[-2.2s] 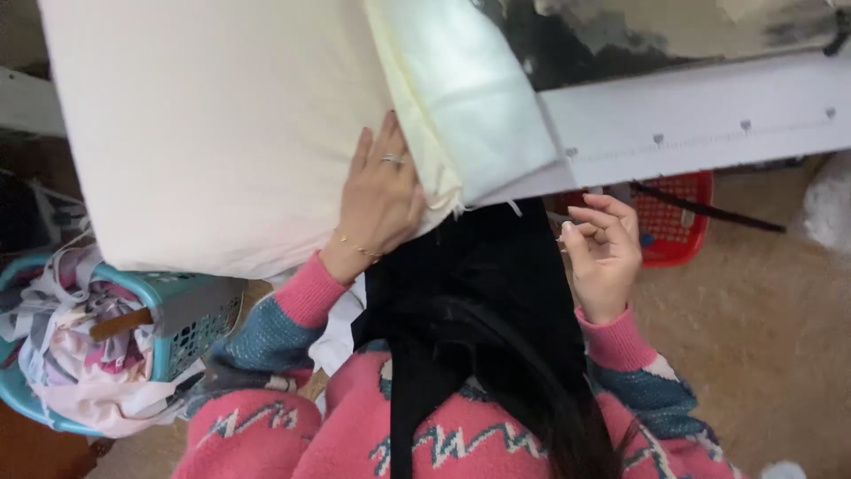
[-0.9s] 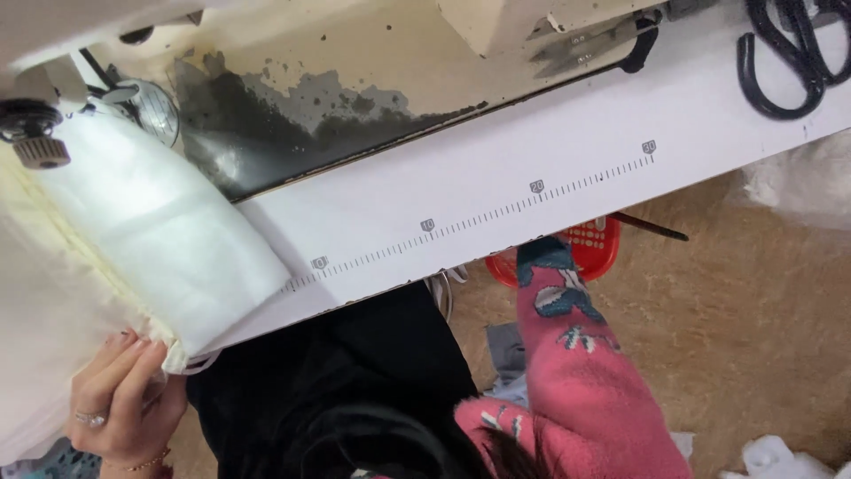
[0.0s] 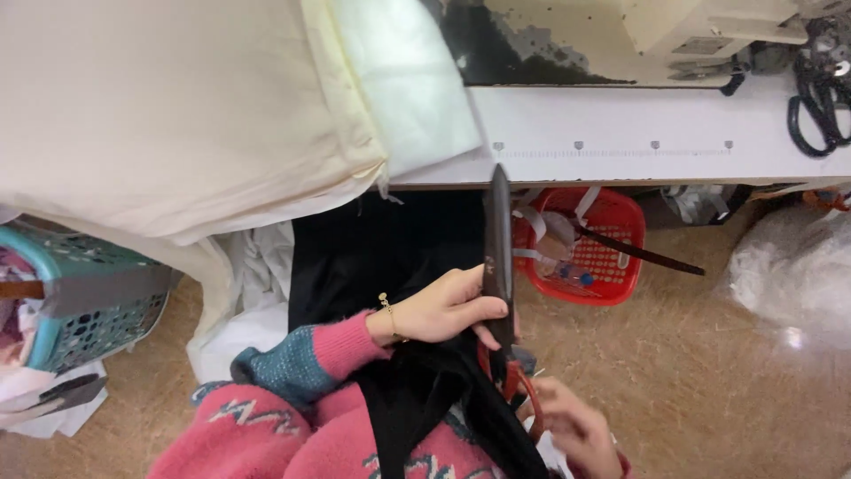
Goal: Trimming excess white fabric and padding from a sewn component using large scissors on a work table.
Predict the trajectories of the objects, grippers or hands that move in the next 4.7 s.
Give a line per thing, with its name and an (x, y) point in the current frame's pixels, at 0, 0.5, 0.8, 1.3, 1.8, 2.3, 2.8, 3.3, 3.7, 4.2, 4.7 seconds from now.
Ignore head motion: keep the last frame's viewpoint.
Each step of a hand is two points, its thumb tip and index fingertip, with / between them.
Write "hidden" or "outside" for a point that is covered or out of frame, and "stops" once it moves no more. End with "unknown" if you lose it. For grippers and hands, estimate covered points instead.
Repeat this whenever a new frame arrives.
large red-handled scissors: (500, 319) (499, 299) (479, 317) (437, 233) (436, 249) (423, 263) (431, 279) (425, 258) (402, 246) (400, 259) (380, 209)
cream fabric piece with white padding: (226, 106) (226, 106) (220, 119) (204, 108) (210, 112) (218, 134) (220, 151) (225, 168) (221, 172) (228, 175) (234, 178)
left hand: (507, 306)/(506, 305) (414, 233)/(402, 165) (335, 164)/(356, 165) (344, 171)/(361, 159) (330, 141)/(352, 133) (373, 255)/(382, 243) (374, 279)/(384, 264) (391, 344)/(408, 329) (377, 385)/(396, 376) (362, 417)/(405, 410) (385, 448)/(410, 438)
right hand: (549, 437)/(534, 415) (506, 371)/(493, 333) (520, 373)/(475, 364) (455, 264)/(430, 269) (477, 269)/(430, 296) (438, 304)/(418, 306) (460, 305)/(421, 315) (432, 292)/(418, 278) (408, 264)/(392, 254) (424, 278)/(410, 307) (401, 233)/(364, 249)

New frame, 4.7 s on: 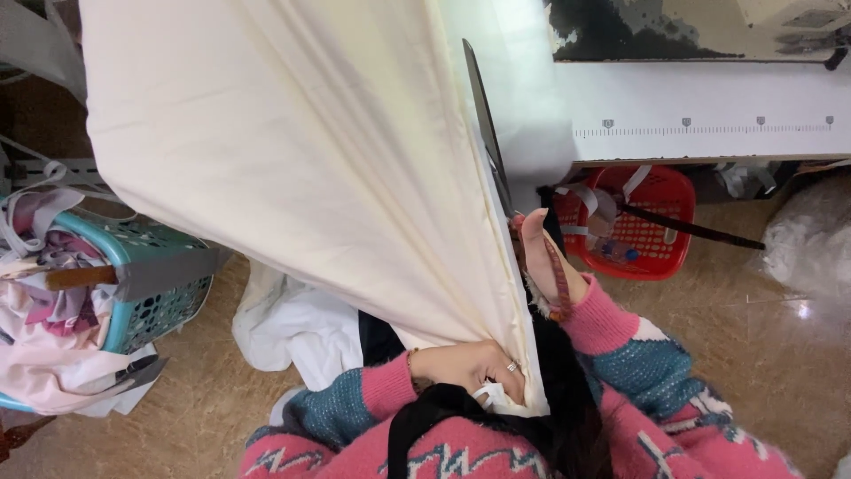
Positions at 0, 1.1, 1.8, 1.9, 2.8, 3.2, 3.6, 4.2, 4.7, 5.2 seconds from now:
large red-handled scissors: (503, 189) (564, 223) (568, 222) (570, 217) (524, 174) (538, 184) (536, 203) (554, 220) (555, 237) (545, 221)
cream fabric piece with white padding: (326, 160) (338, 139) (386, 149) (397, 147) (334, 117) (333, 122) (338, 140) (342, 153) (334, 169) (336, 181)
left hand: (501, 418)/(518, 408) (166, 178)/(171, 209) outside (360, 1)/outside (499, 160)/(489, 132) (485, 150)/(488, 143) (529, 227)/(533, 225) (558, 272)/(554, 269) (574, 319)/(571, 313) (576, 363)/(586, 364)
right hand: (540, 212)/(471, 229) (594, 228)/(569, 256) (598, 251)/(576, 268) (601, 251)/(578, 267) (556, 203)/(522, 223) (597, 201)/(546, 237) (575, 241)/(535, 257) (596, 255)/(556, 262) (585, 267)/(554, 274) (586, 251)/(533, 234)

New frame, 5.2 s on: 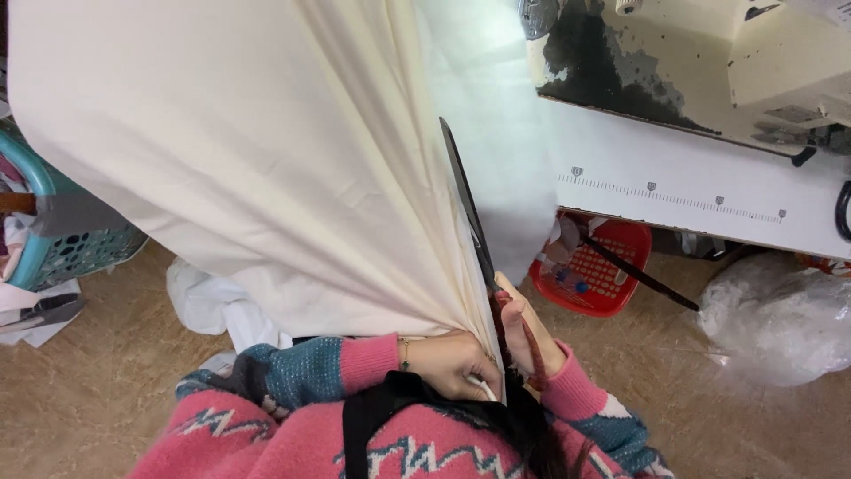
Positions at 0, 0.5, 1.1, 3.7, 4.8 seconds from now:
large red-handled scissors: (485, 263) (498, 246) (545, 108) (520, 51) (575, 204)
cream fabric piece with white padding: (286, 166) (299, 151) (339, 134) (297, 24) (286, 143)
left hand: (490, 401)/(499, 404) (461, 332)/(463, 321) outside outside (469, 187)/(495, 177)
right hand: (518, 303)/(479, 264) (527, 285)/(507, 297) (536, 171)/(553, 161) (361, 120)/(371, 82) (599, 284)/(609, 263)

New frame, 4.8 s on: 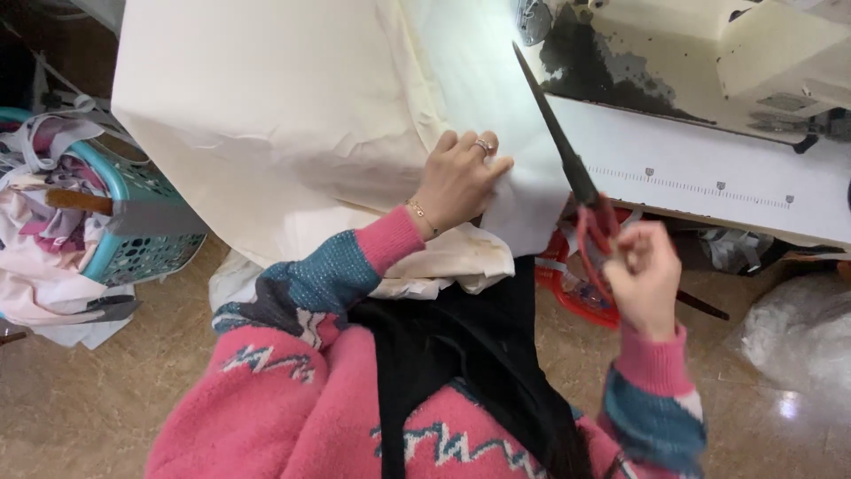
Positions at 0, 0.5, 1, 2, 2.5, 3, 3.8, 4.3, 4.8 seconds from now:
large red-handled scissors: (581, 184) (545, 268) (518, 227) (488, 247) (494, 260) (495, 242) (502, 236) (483, 219) (444, 151)
cream fabric piece with white padding: (326, 133) (283, 112) (306, 108) (303, 136) (308, 141) (318, 155) (308, 134) (308, 115) (296, 112)
left hand: (483, 173)/(506, 161) (498, 65)/(547, 15) (406, 143)/(410, 154) (465, 261)/(481, 276) (477, 262)/(484, 287) (500, 315)/(502, 343) (454, 109)/(416, 72) (391, 66)/(397, 35) (378, 74)/(385, 40)
right hand: (609, 263)/(617, 240) (550, 307)/(560, 310) (550, 238)/(509, 266) (511, 274)/(479, 279) (516, 292)/(490, 305) (514, 269)/(484, 260) (527, 262)/(513, 287) (529, 229)/(477, 268) (464, 164)/(444, 202)

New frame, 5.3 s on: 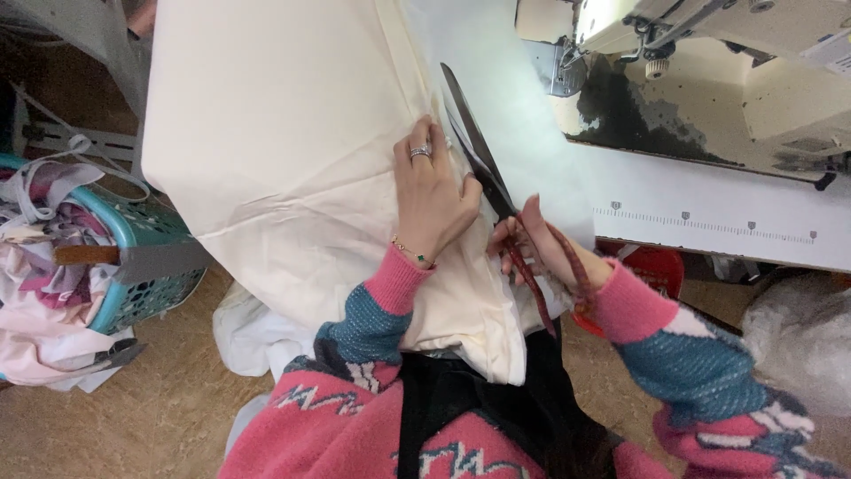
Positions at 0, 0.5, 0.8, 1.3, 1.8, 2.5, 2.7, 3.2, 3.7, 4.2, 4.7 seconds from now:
large red-handled scissors: (496, 193) (459, 135) (465, 124) (440, 55) outside (463, 83) (537, 174) (653, 337) (582, 327) (549, 294) (527, 269)
cream fabric piece with white padding: (332, 180) (331, 184) (331, 178) (333, 183) (311, 159) (365, 184) (309, 131) (375, 181) (371, 208) (356, 210) (346, 200)
left hand: (466, 176)/(439, 125) (456, 169)/(438, 122) (440, 155)/(430, 117) (423, 117)/(426, 106) (398, 36)/outside outside (385, 91)/(382, 90) (545, 264)/(546, 240) (526, 280)/(524, 277) (520, 281)/(522, 277) (529, 322)/(523, 322)
right hand: (534, 196)/(491, 242) (475, 109)/(464, 174) (496, 101)/(466, 166) (459, 21)/(465, 97) outside/(416, 58) (495, 54)/(468, 129) (589, 158)/(533, 220) (725, 384)/(642, 374) (649, 385)/(573, 358) (585, 335)/(550, 340) (532, 320)/(526, 303)

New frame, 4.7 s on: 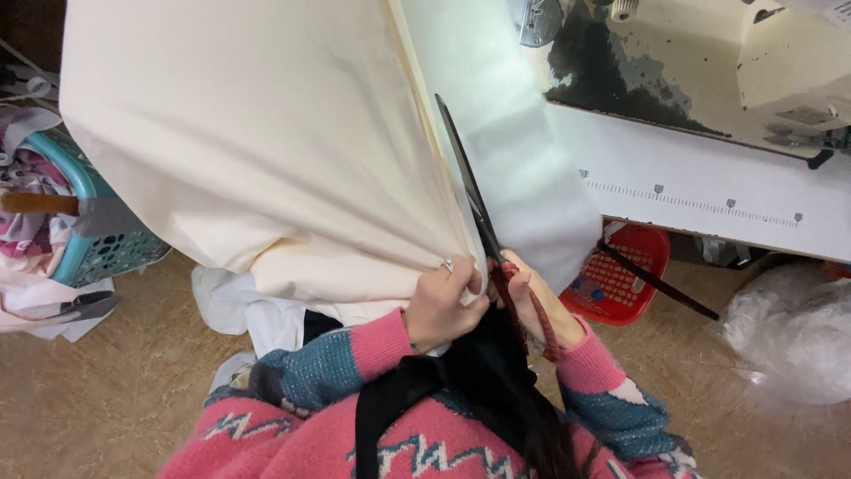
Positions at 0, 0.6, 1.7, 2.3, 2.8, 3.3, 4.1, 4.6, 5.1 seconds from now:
large red-handled scissors: (487, 237) (492, 241) (490, 218) (474, 233) (472, 228) (490, 253) (494, 252) (504, 274) (484, 243)
cream fabric piece with white padding: (293, 153) (290, 149) (265, 140) (258, 134) (247, 140) (280, 155) (293, 154) (290, 155) (284, 161)
left hand: (484, 291)/(474, 291) (492, 335)/(476, 330) (337, 47)/(351, 7) (387, 144)/(379, 113) (359, 165)/(373, 143) (446, 260)/(464, 241) (460, 318)/(480, 312) (451, 321)/(469, 320) (470, 359)/(483, 365)
right hand: (485, 290)/(486, 272) (495, 266)/(478, 271) (523, 243)/(509, 267) (534, 240)/(465, 266) (524, 241)/(468, 253) (515, 284)/(476, 279) (530, 290)/(510, 280) (556, 310)/(500, 314) (496, 263)/(497, 247)

